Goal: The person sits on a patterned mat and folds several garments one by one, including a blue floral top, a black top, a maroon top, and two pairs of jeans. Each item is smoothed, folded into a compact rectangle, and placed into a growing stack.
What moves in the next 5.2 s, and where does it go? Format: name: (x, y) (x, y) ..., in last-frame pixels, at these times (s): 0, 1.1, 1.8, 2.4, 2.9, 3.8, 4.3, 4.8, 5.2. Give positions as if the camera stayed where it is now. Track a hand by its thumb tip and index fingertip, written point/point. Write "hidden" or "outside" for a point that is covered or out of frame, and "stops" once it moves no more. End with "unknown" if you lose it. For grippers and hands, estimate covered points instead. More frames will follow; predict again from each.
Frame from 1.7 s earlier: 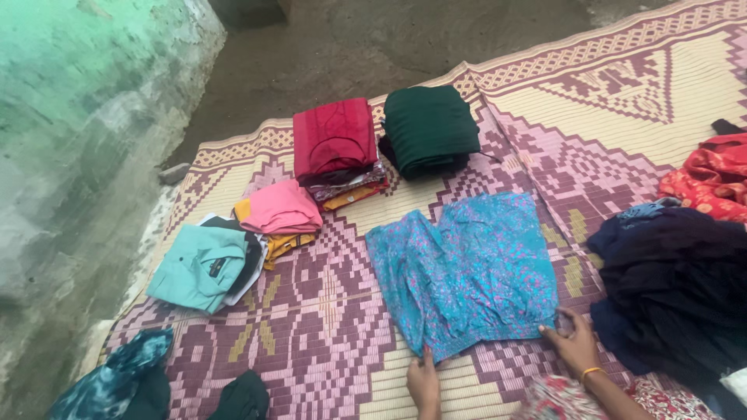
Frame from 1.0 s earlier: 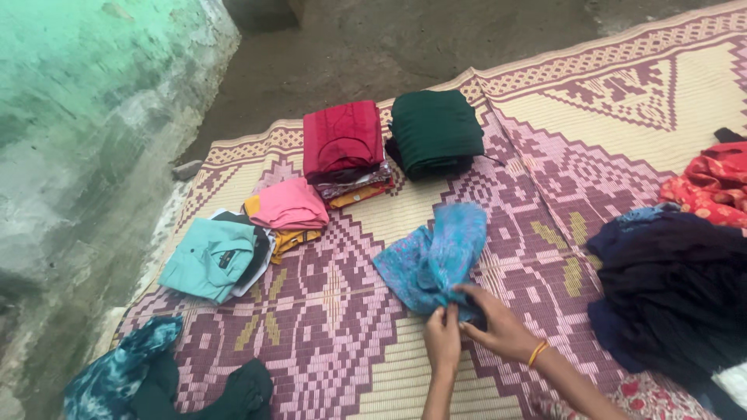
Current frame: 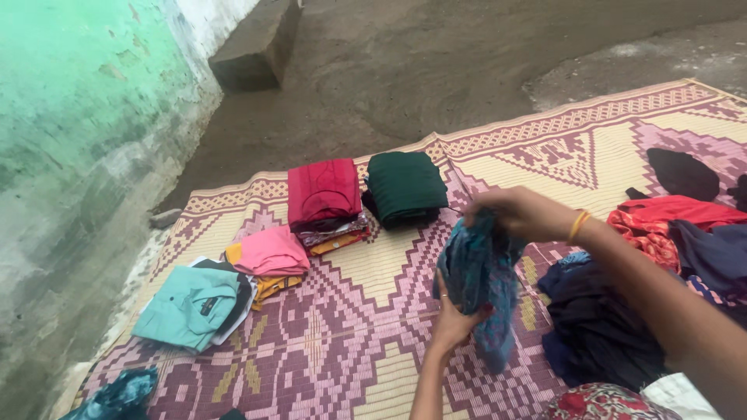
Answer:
blue floral garment: (481, 278) (412, 304) (424, 334) (433, 339) (442, 339) (440, 339) (463, 316) (455, 318) (462, 319)
left hand: (494, 309)/(429, 268) (392, 357)/(393, 332) (421, 388)/(407, 368) (367, 328)/(360, 301) (378, 329)/(380, 323) (394, 351)/(379, 354) (462, 311)/(439, 299) (451, 328)/(415, 326) (453, 329)/(426, 326)
right hand: (499, 219)/(470, 216) (504, 278)/(488, 272) (501, 351)/(477, 336) (453, 296)/(447, 296) (450, 332)/(434, 315) (440, 342)/(416, 321) (450, 289)/(448, 297) (463, 295)/(462, 286) (448, 308)/(446, 295)

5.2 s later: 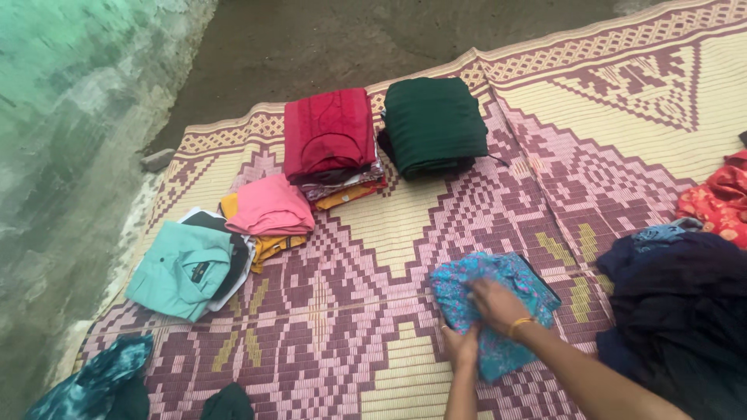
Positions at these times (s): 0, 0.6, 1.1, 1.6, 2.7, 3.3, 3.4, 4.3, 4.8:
blue floral garment: (490, 309) (438, 303) (310, 289) (244, 306) (293, 295) (384, 102) (399, 70) (433, 147) (433, 147)
left hand: (479, 320)/(447, 312) (426, 340)/(408, 321) (298, 361)/(275, 345) (301, 354)/(281, 347) (300, 333)/(297, 335) (378, 126)/(366, 108) (386, 106)/(371, 98) (576, 264)/(562, 229) outside/(746, 292)
right hand: (474, 297)/(472, 280) (428, 273)/(426, 274) (319, 262)/(318, 264) (250, 279)/(251, 288) (327, 262)/(315, 261) (430, 86)/(417, 78) (444, 82)/(431, 80) (585, 237)/(603, 206) outside

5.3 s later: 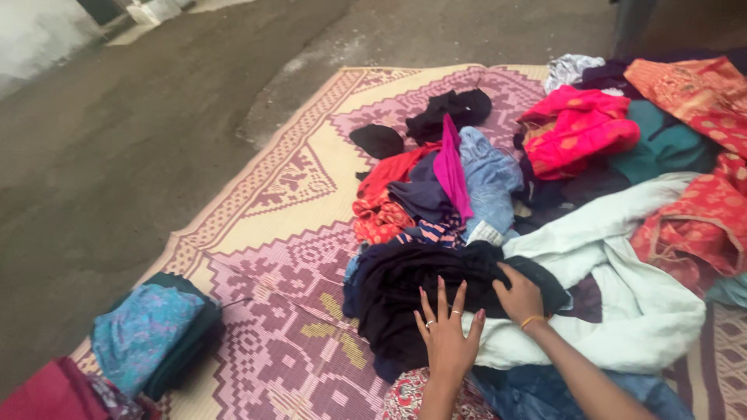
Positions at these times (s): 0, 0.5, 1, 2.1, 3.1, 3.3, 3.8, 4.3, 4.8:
black garment: (449, 286) (453, 294) (381, 354) outside outside outside outside outside outside
left hand: (483, 315)/(463, 284) (485, 320)/(460, 288) (343, 305)/(336, 302) outside outside outside outside outside outside
right hand: (496, 282)/(500, 262) (491, 321)/(492, 286) (423, 315)/(413, 275) (230, 366)/(200, 373) (299, 358)/(281, 345) (283, 336)/(265, 339) (200, 288)/(128, 252) outside outside

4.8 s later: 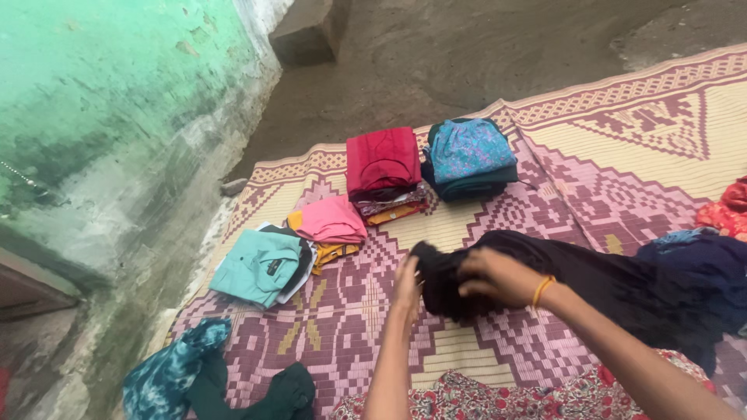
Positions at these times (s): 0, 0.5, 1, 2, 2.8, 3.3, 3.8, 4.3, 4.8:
black garment: (549, 271) (533, 291) (466, 320) (461, 213) (423, 259) (449, 279) (411, 303) (401, 253) (388, 306)
left hand: (416, 256)/(415, 252) (442, 236)/(428, 228) (367, 230)/(358, 214) (318, 219)/(311, 211) (280, 296)/(272, 279) (418, 314)/(423, 290) (332, 268)/(338, 247) (291, 254)/(296, 232) (284, 245)/(290, 222)
right hand: (465, 296)/(464, 282) (445, 249)/(451, 247) (482, 325)/(482, 316) (508, 170)/(508, 164) (461, 284)/(453, 271) (442, 311)/(437, 296) (476, 288)/(472, 276) (503, 202)/(500, 195) (468, 329)/(471, 317)

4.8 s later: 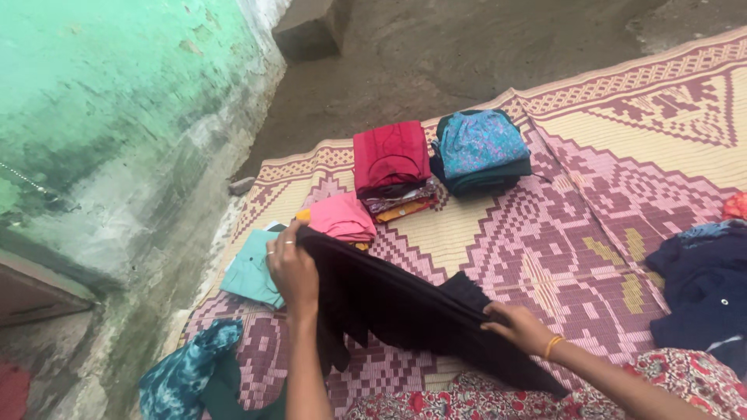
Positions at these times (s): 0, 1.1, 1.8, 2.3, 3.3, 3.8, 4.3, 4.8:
black garment: (403, 306) (418, 277) (513, 183) (535, 241) (515, 247) (484, 268) (500, 278) (504, 266)
left hand: (296, 247)/(301, 223) (282, 246)/(285, 227) (375, 228)/(377, 214) (442, 315)/(437, 302) (388, 265)/(394, 264) (342, 322)/(318, 316) (416, 274)/(412, 260) (436, 257)/(436, 247)
right hand: (485, 329)/(488, 316) (522, 237)/(521, 232) (642, 132)/(640, 124) (623, 279)/(617, 266) (456, 296)/(440, 284) (450, 334)/(441, 323) (548, 282)/(561, 257) (546, 237)/(537, 219)

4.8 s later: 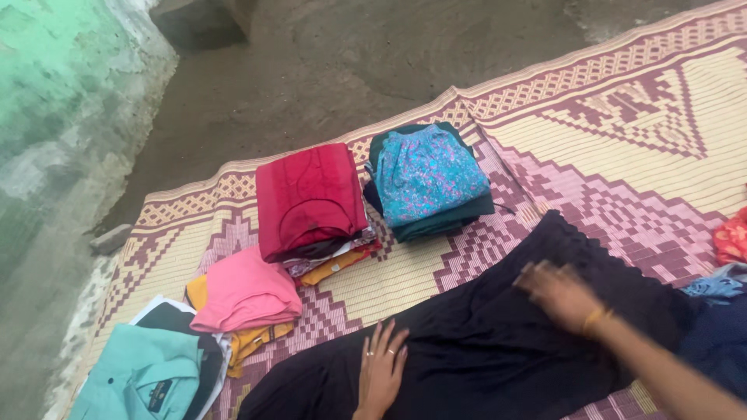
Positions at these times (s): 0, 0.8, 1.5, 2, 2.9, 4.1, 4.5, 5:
black garment: (484, 344) (479, 337) (374, 409) (367, 386) (345, 393) (403, 363) (404, 367) (402, 375)
left hand: (396, 348)/(393, 330) (436, 360)/(421, 332) (345, 390)/(367, 366) (328, 399)/(310, 371) outside/(223, 411) (335, 385)/(342, 368) (369, 389)/(344, 381) (364, 391)/(339, 385)
right hand: (532, 298)/(519, 275) (608, 298)/(637, 278) (396, 356)/(395, 333) (382, 389)/(378, 368) (337, 348)/(333, 325) (365, 377)/(355, 338) (363, 361)/(343, 344) (348, 372)/(326, 355)

